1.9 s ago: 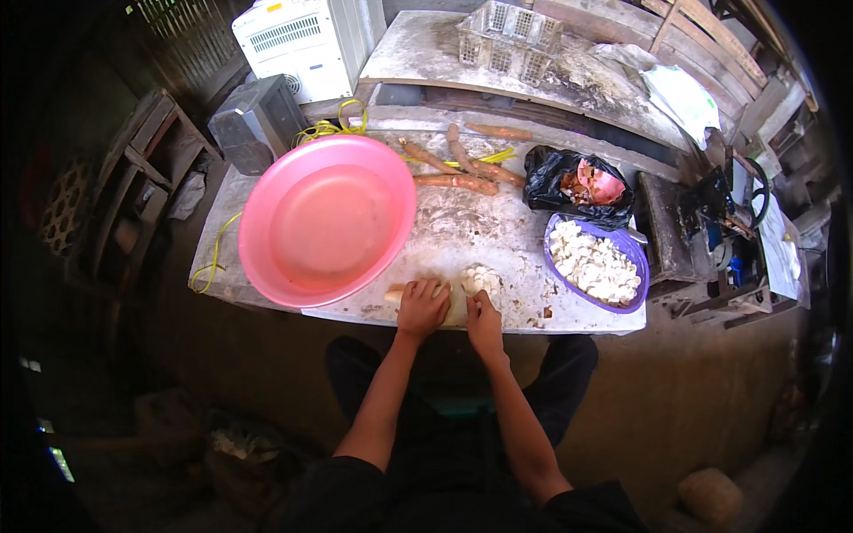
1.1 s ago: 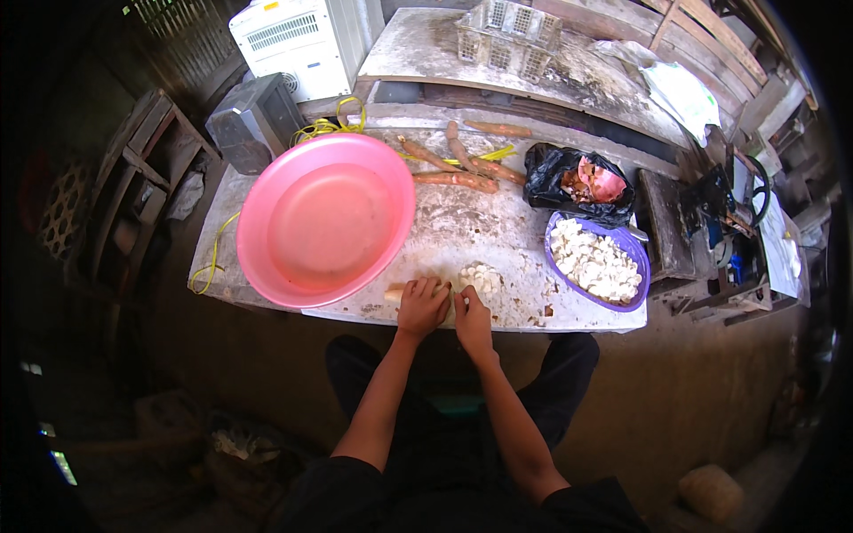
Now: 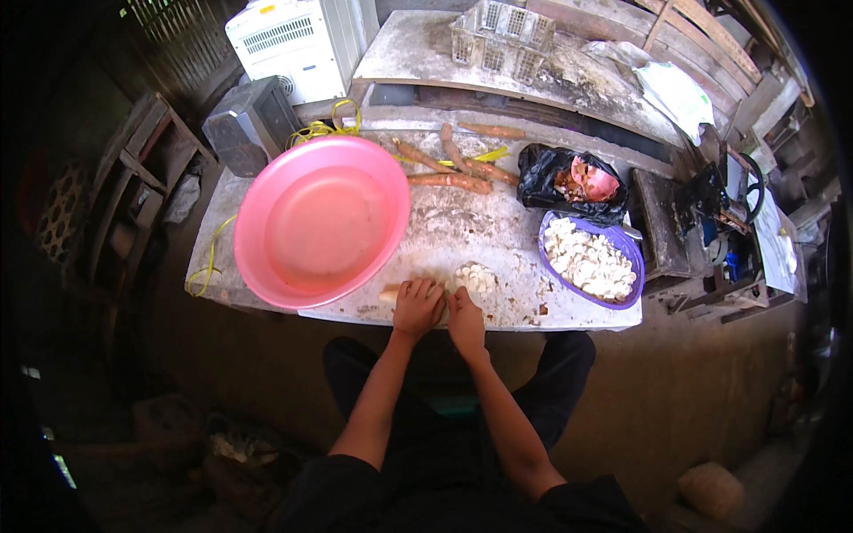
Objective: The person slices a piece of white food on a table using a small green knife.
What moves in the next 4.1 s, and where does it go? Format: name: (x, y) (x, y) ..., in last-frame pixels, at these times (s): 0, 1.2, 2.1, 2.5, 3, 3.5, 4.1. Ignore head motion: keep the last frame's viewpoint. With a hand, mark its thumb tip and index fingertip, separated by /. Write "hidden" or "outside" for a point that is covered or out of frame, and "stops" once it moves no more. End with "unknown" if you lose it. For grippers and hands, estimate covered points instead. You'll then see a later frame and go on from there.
small green knife: (448, 296) (467, 292) (458, 288) (451, 295) stops
right hand: (451, 299)/(455, 304) (471, 304)/(469, 294) (463, 297)/(461, 293) (458, 301)/(454, 310) stops

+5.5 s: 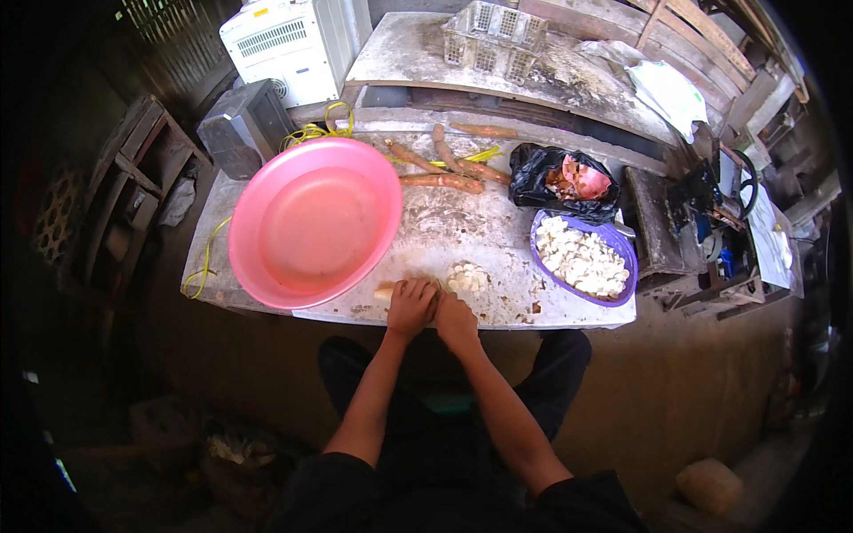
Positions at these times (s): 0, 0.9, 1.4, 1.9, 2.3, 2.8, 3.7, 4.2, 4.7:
small green knife: (440, 292) (459, 289) (445, 298) (445, 299) (442, 299) (445, 299) (458, 294) (446, 297) (442, 296)
right hand: (442, 301)/(447, 312) (466, 297)/(461, 310) (450, 314)/(452, 306) (450, 314)/(451, 310) (449, 314)/(450, 313) (449, 312)/(450, 311) (464, 312)/(460, 293) (451, 313)/(450, 298) (445, 314)/(450, 316)

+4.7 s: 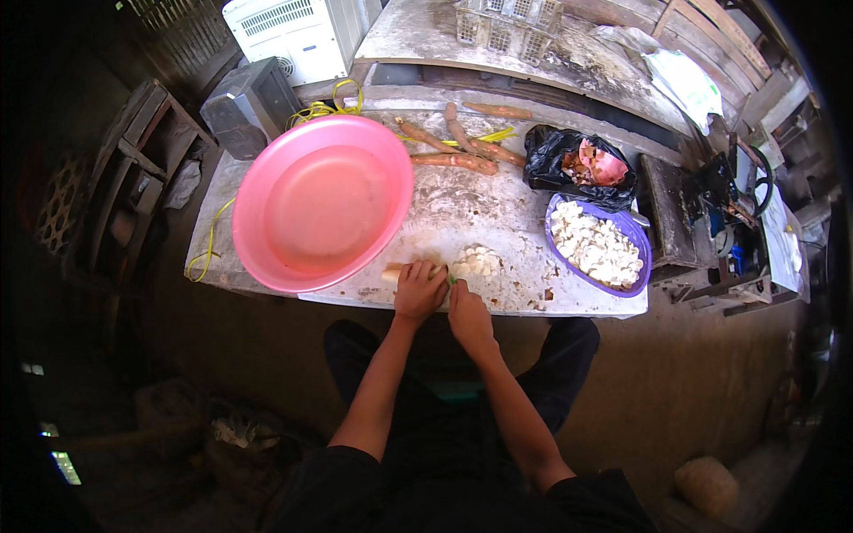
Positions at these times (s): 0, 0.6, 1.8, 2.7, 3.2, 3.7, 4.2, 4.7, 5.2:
small green knife: (450, 277) (452, 274) (467, 269) (453, 274) stops
right hand: (453, 295)/(458, 297) (456, 300)/(461, 297) (468, 289)/(469, 268) (458, 286)/(460, 294) (456, 286)/(459, 295) (454, 284)/(457, 295) stops

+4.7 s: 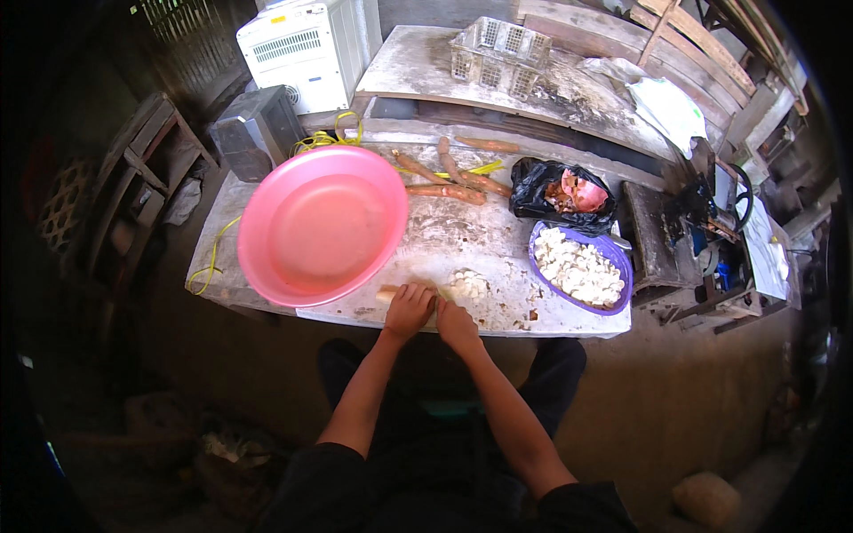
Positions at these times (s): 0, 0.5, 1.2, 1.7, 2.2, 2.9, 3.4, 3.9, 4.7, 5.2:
small green knife: (439, 294) (442, 298) (451, 307) (461, 305) (446, 308) (440, 307) stops
right hand: (441, 304)/(446, 318) (445, 309)/(449, 322) (455, 320)/(459, 326) (460, 319)/(462, 300) (448, 321)/(450, 311) (444, 318)/(447, 324) (443, 319)/(447, 325) stops

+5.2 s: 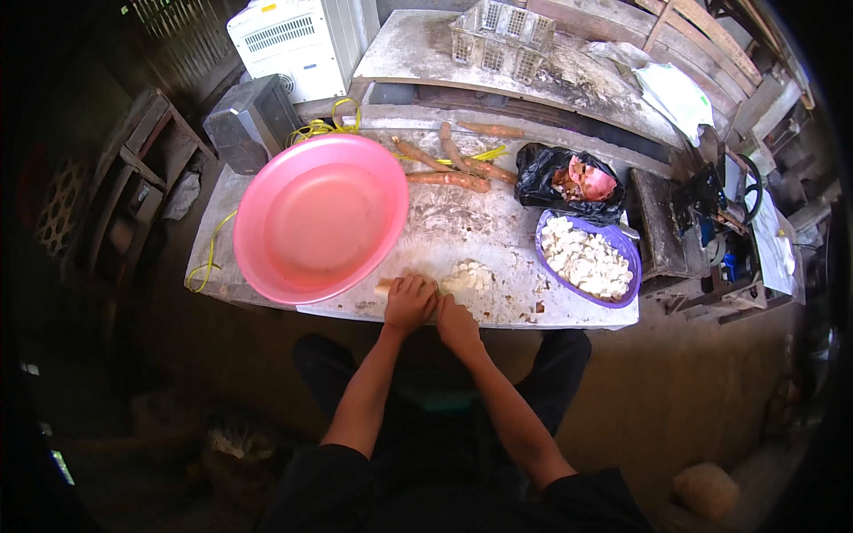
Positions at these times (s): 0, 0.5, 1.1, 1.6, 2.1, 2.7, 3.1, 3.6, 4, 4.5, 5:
small green knife: (441, 292) (454, 289) (440, 294) (440, 295) (446, 291) (459, 287) (466, 285) (439, 295) (440, 295) (439, 291) (451, 290)
right hand: (439, 304)/(446, 311) (456, 301)/(460, 308) (441, 305)/(448, 311) (440, 304)/(446, 313) (447, 302)/(453, 312) (459, 302)/(464, 284) (466, 298)/(467, 289) (441, 306)/(446, 313) (441, 305)/(446, 313) (439, 301)/(445, 312) (450, 301)/(458, 310)

